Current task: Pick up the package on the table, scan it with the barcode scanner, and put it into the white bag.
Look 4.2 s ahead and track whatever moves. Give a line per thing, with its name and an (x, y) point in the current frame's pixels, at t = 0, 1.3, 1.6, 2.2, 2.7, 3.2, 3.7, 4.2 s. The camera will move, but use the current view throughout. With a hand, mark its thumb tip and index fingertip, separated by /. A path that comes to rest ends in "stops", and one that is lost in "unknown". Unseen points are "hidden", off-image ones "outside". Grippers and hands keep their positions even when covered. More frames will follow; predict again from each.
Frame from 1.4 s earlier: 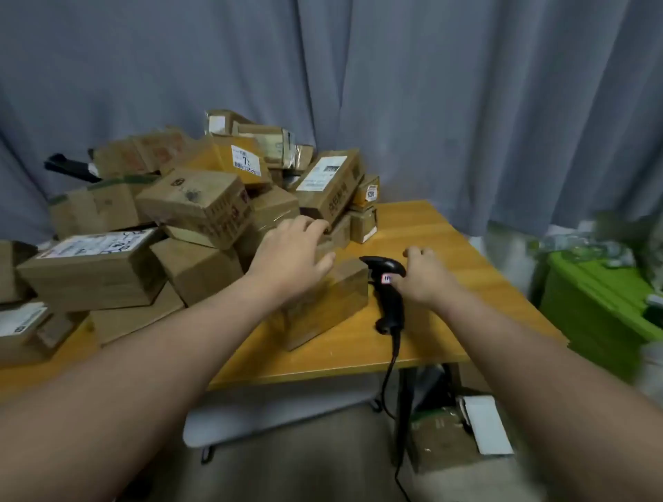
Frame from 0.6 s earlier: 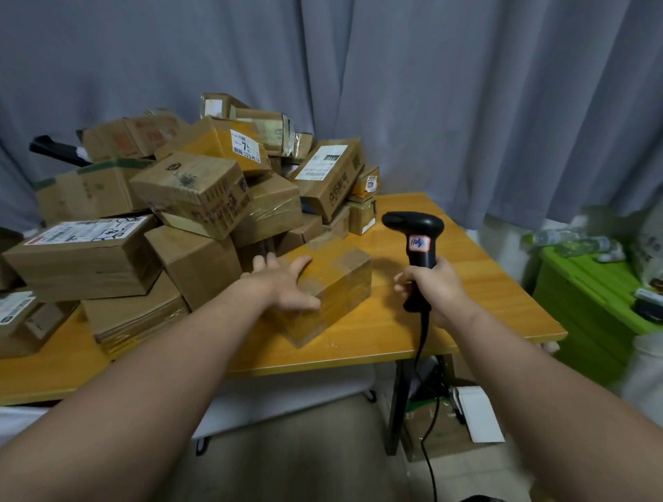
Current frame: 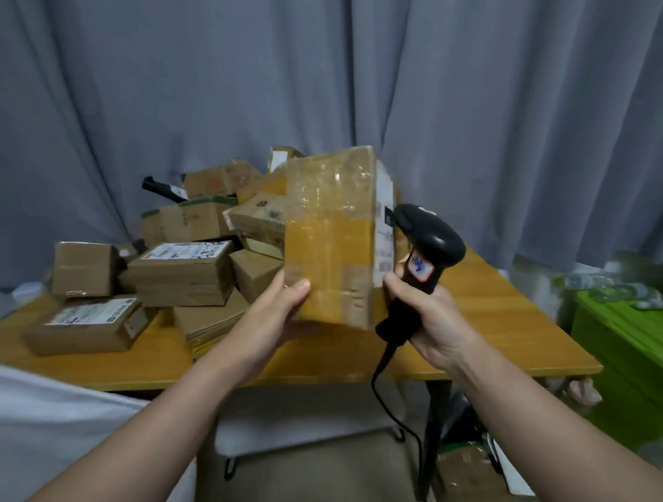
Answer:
black barcode scanner: (420, 267) (179, 264) (186, 307) (184, 338) (167, 401) (170, 441) (155, 428) (113, 446)
yellow-taped box with 15H label: (337, 238) (86, 299) (78, 340) (49, 346) (18, 421) (13, 448) outside outside
left hand: (322, 277)/(317, 259) (36, 305)/(19, 293) (20, 328)/(0, 311) (84, 368)/(12, 361) (64, 427)/outside (56, 453)/outside (15, 453)/outside outside
right hand: (383, 282)/(389, 279) (155, 288)/(155, 265) (151, 331)/(161, 311) (146, 345)/(154, 332) (131, 410)/(155, 425) (132, 450)/(150, 468) (125, 454)/(141, 454) (95, 467)/(112, 460)

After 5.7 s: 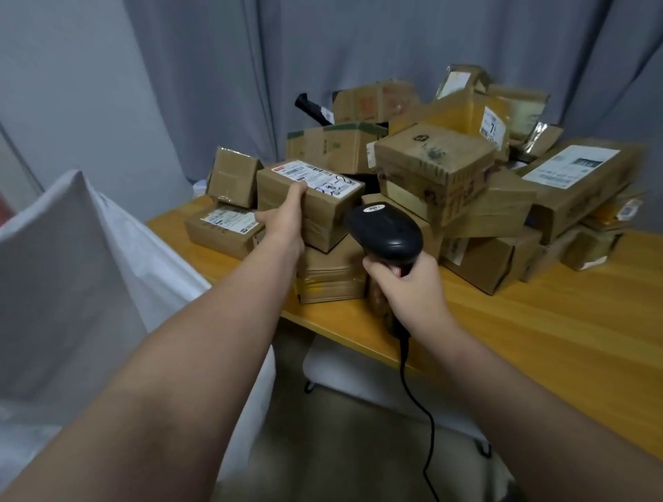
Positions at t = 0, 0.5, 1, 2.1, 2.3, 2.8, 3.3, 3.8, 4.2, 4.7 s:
black barcode scanner: (393, 259) (365, 298) (333, 337) (313, 394) (311, 392) (248, 354) (216, 350) (214, 357) (309, 311) (539, 215)
brown box with red-marked, scribbled label: (311, 202) (280, 258) (256, 297) (210, 343) (209, 343) (169, 314) (160, 387) (168, 423) stops
left hand: (307, 176)/(269, 206) (272, 279)/(234, 247) (254, 319)/(205, 266) (231, 348)/(175, 301) (232, 347)/(177, 300) (197, 321)/(141, 292) (180, 373)/(131, 383) (177, 386)/(152, 389) (227, 275)/(220, 261) (465, 148)/(391, 112)
right hand: (364, 259)/(370, 264) (332, 302)/(339, 276) (297, 335)/(312, 349) (278, 391)/(286, 405) (279, 391)/(286, 403) (222, 361)/(229, 356) (201, 361)/(212, 361) (200, 367)/(219, 368) (287, 316)/(301, 328) (507, 197)/(524, 225)

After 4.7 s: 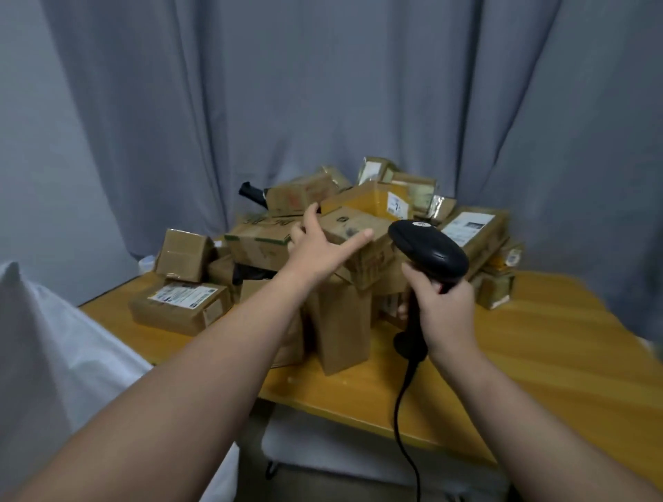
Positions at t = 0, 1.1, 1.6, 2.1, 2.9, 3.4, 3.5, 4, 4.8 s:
black barcode scanner: (425, 277) (384, 397) (351, 410) (366, 393) (334, 462) (336, 481) (336, 483) (333, 485) (340, 488)
small brown box with purple print: (354, 244) (303, 372) (293, 358) (288, 410) (256, 361) (258, 360) (259, 360) (248, 333) (249, 328)
left hand: (371, 229)/(316, 201) (267, 400)/(241, 343) (244, 372)/(250, 371) (253, 451)/(249, 385) (242, 423)/(206, 363) (243, 421)/(207, 362) (243, 422)/(207, 362) (227, 401)/(185, 343) (238, 399)/(191, 342)
right hand: (403, 265)/(415, 286) (339, 395)/(349, 375) (301, 411)/(316, 375) (324, 390)/(337, 369) (296, 459)/(303, 463) (297, 474)/outside (297, 477)/outside (295, 481)/outside (305, 493)/outside

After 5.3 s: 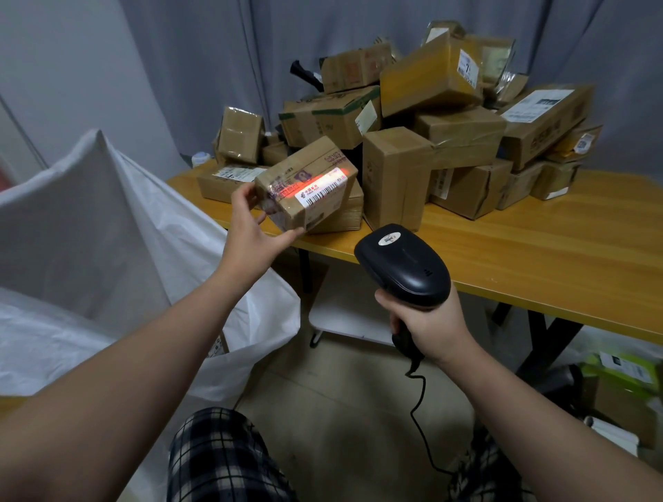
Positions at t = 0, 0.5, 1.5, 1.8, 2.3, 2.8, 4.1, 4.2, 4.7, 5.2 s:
black barcode scanner: (406, 286) (411, 238) (305, 250) (233, 264) (217, 317) (210, 318) (471, 190) (481, 199) (448, 226) (416, 239)
small brown box with purple print: (307, 185) (309, 182) (226, 212) (165, 280) (138, 377) (146, 410) hidden hidden hidden hidden
tall plain brown box with white label: (397, 178) (397, 178) (397, 178) (397, 178) hidden hidden (400, 178) (408, 171) (374, 200) (334, 214)
left hand: (302, 230)/(261, 182) (300, 223)/(266, 169) (231, 254)/(181, 216) (181, 286)/(135, 278) (160, 369)/(131, 364) (155, 406)/(142, 403) (413, 164)/(402, 122) (412, 174)/(403, 113) (341, 204)/(317, 166) (290, 163)/(267, 152)
right hand: (375, 292)/(388, 301) (373, 237)/(392, 262) (280, 263)/(291, 270) (215, 276)/(224, 276) (209, 326)/(216, 320) (203, 326)/(215, 323) (445, 180)/(451, 179) (456, 182)/(462, 180) (409, 221)/(424, 200) (385, 239)/(388, 221)

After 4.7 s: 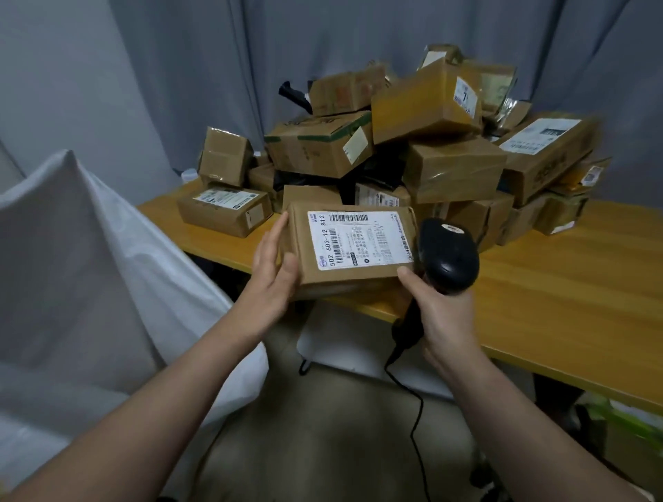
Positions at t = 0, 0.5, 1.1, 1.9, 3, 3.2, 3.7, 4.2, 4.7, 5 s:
black barcode scanner: (439, 277) (401, 294) (356, 278) (329, 297) (175, 341) (172, 354) (202, 317) (362, 250) (519, 159) (526, 157)
tall plain brown box with white label: (352, 248) (308, 260) (247, 222) (243, 217) (146, 425) (138, 440) hidden hidden hidden hidden
left hand: (311, 256)/(289, 206) (251, 208)/(232, 189) (251, 272)/(197, 226) (250, 262)/(197, 220) (135, 424)/(124, 415) (115, 450)/(98, 447) (160, 347)/(157, 341) (300, 238)/(296, 222) (447, 120)/(438, 31) (450, 121)/(456, 41)
right hand: (395, 270)/(412, 246) (366, 292)/(370, 270) (313, 285)/(328, 289) (287, 288)/(299, 314) (171, 356)/(177, 356) (166, 371)/(177, 366) (190, 332)/(199, 324) (334, 255)/(342, 251) (492, 147)/(491, 156) (499, 142)/(498, 149)

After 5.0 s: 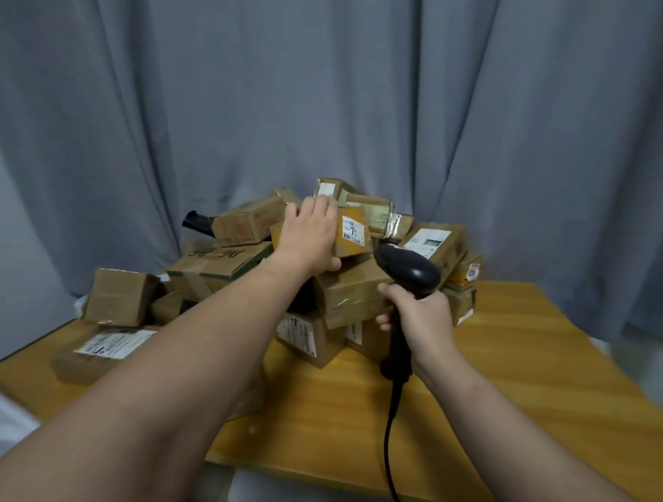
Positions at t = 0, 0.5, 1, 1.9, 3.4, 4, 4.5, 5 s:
black barcode scanner: (405, 298) (389, 355) (342, 457) outside outside outside (139, 485) (309, 414)
yellow-sided box with two white labels: (329, 232) (285, 304) (246, 400) (175, 447) outside outside outside hidden
left hand: (341, 255)/(332, 193) (266, 390)/(272, 354) (215, 452)/(211, 401) (181, 485)/(132, 425) outside outside outside/(50, 471) (265, 363)/(217, 340)
right hand: (380, 285)/(381, 291) (357, 324)/(350, 327) (300, 450)/(303, 414) outside outside outside outside/(130, 498) (278, 413)/(289, 402)

